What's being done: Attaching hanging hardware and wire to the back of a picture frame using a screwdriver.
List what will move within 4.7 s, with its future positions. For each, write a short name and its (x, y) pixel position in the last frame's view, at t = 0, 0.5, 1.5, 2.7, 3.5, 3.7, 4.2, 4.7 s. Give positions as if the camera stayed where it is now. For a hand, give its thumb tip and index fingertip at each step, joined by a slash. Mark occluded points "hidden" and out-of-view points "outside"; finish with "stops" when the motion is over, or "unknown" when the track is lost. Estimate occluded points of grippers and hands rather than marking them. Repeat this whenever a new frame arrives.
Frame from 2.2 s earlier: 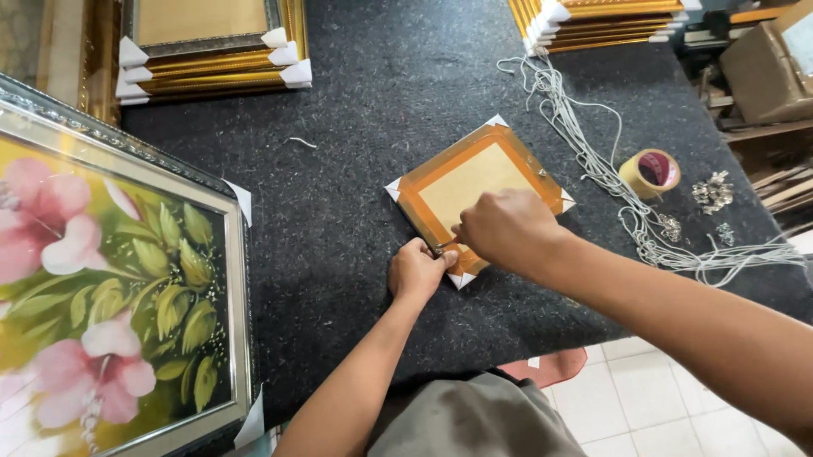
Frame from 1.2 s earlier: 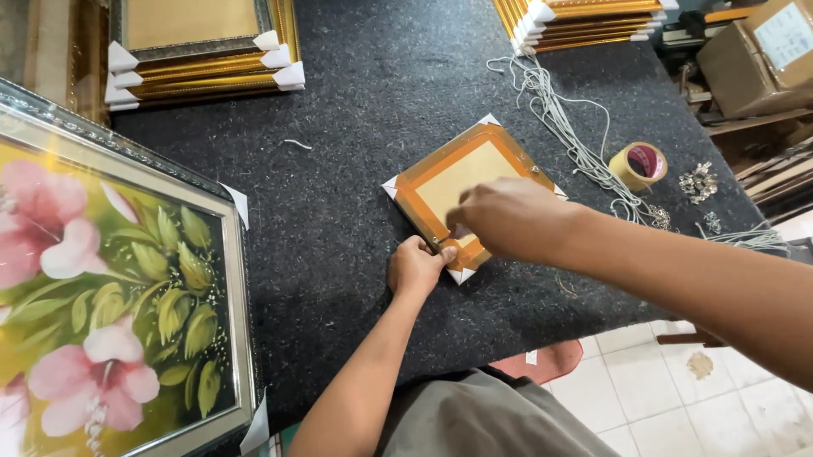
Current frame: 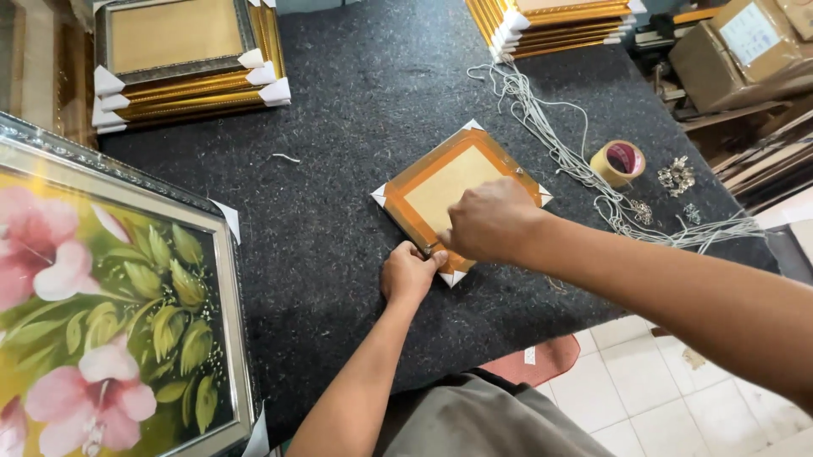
right hand: (447, 237)/(475, 238) (451, 233)/(462, 237) (479, 232)/(466, 243) (470, 233)/(454, 238) (458, 220)/(479, 229) (465, 238)/(466, 216) (459, 218)/(468, 224) (452, 214)/(459, 225)

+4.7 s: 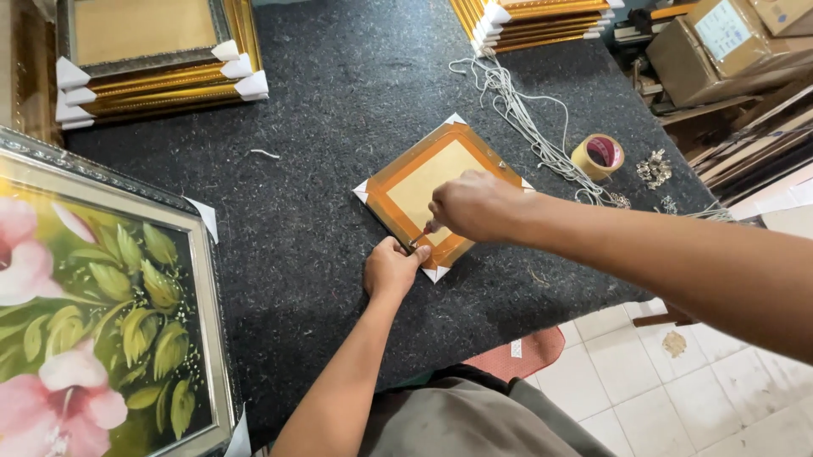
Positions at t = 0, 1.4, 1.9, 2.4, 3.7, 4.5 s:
right hand: (433, 207)/(441, 218) (452, 222)/(426, 208) (432, 220)/(441, 215) (435, 216)/(434, 219) (432, 195)/(440, 198) (450, 232)/(431, 197)

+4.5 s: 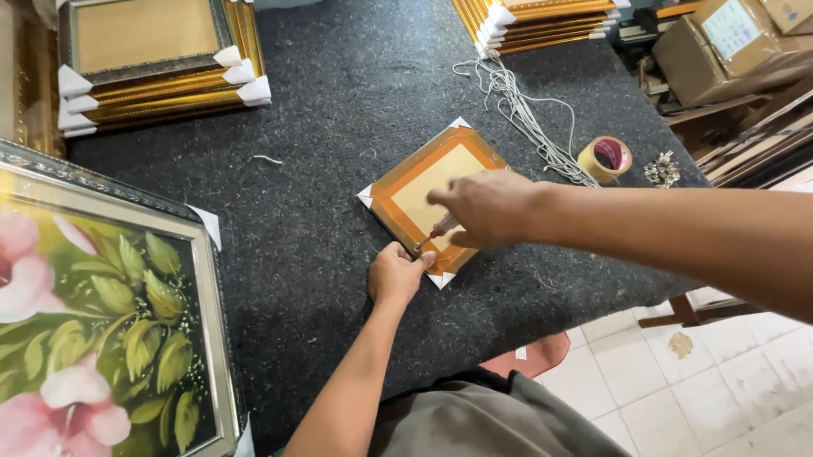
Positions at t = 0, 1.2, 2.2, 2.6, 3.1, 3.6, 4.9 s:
right hand: (454, 241)/(435, 205) (443, 226)/(444, 196) (431, 230)/(440, 233) (428, 234)/(437, 240) (460, 228)/(448, 235) (466, 240)/(440, 200) (432, 229)/(438, 198)

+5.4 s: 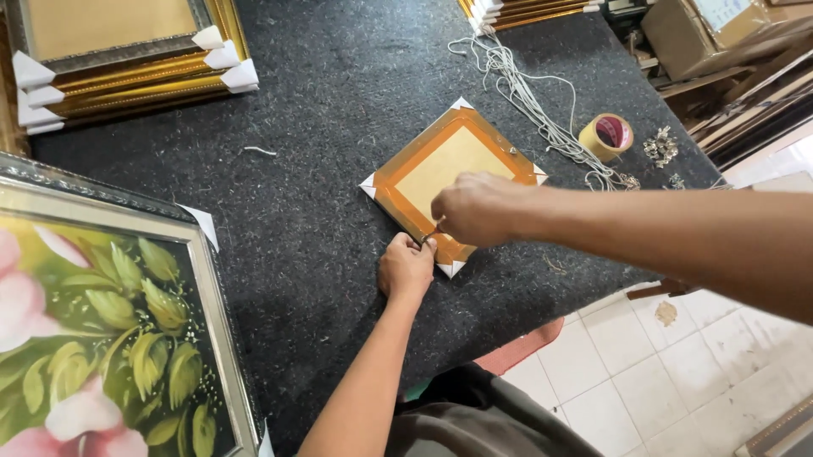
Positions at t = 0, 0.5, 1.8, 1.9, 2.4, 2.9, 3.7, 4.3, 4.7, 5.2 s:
screwdriver with red collar: (437, 228) (438, 231) (421, 211) (421, 209) (426, 208) (426, 201) (427, 200) (423, 207) (431, 198) (478, 216)
small metal ring hanger with screw: (423, 241) (422, 242) hidden hidden hidden hidden hidden hidden hidden (423, 218)
left hand: (429, 240)/(422, 252) (429, 241)/(422, 253) (414, 230)/(416, 241) (415, 228)/(419, 238) (415, 227)/(419, 237) (415, 223)/(419, 231) (417, 222)/(420, 231) (416, 222)/(419, 230) (418, 222)/(420, 230) (435, 230)/(425, 228)
right hand: (439, 228)/(439, 231) (468, 227)/(457, 230) (440, 203)/(444, 210) (428, 199)/(431, 209) (445, 195)/(435, 201) (419, 198)/(423, 193) (423, 201)/(422, 190) (429, 200)/(444, 193) (431, 194)/(432, 190) (493, 199)/(505, 230)

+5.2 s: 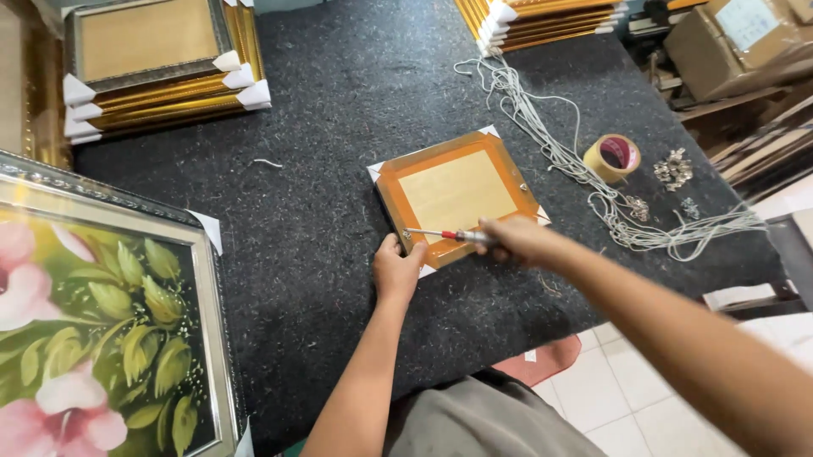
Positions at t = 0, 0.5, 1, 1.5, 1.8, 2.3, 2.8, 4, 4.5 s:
screwdriver with red collar: (462, 236) (466, 244) (454, 224) (446, 208) (442, 212) (432, 217) (428, 221) (423, 225) (421, 228)
left hand: (422, 248)/(413, 246) (414, 251)/(392, 228) (414, 249)/(407, 234) (417, 253)/(410, 251) (415, 253)/(403, 248) (413, 256)/(400, 249) (412, 256)/(389, 239) stops
right hand: (477, 220)/(490, 252) (488, 241)/(477, 267) (471, 224)/(470, 215) (461, 203)/(461, 195) (456, 210)/(454, 201) (442, 220)/(435, 204) (444, 224)/(430, 213) (440, 227)/(428, 224) (437, 230)/(425, 224)

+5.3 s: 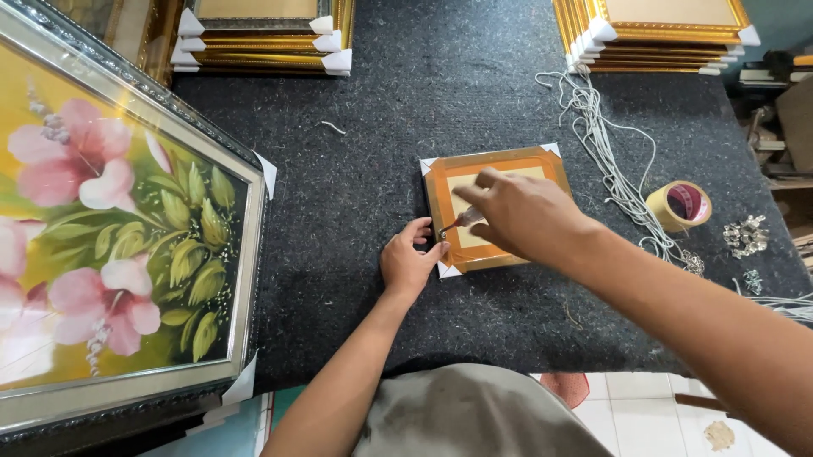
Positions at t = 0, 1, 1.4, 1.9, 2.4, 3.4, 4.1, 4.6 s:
small picture frame with taped back: (498, 209) (498, 211) (500, 209) (498, 211) (500, 210) (516, 208) stops
screwdriver with red collar: (467, 218) (457, 227) (459, 222) (453, 227) (474, 219) (610, 221) stops
left hand: (446, 247)/(429, 222) (448, 235)/(433, 231) (446, 237)/(435, 235) (449, 237)/(434, 232) (452, 235)/(437, 233) (443, 236)/(448, 241) (444, 232)/(448, 227) (449, 234)/(446, 233)
right hand: (476, 233)/(465, 200) (477, 220)/(471, 228) (462, 222)/(464, 221) (465, 224)/(474, 230) (475, 205)/(479, 213) (613, 241)/(619, 234) (534, 195)/(503, 195) (530, 191)/(499, 191)

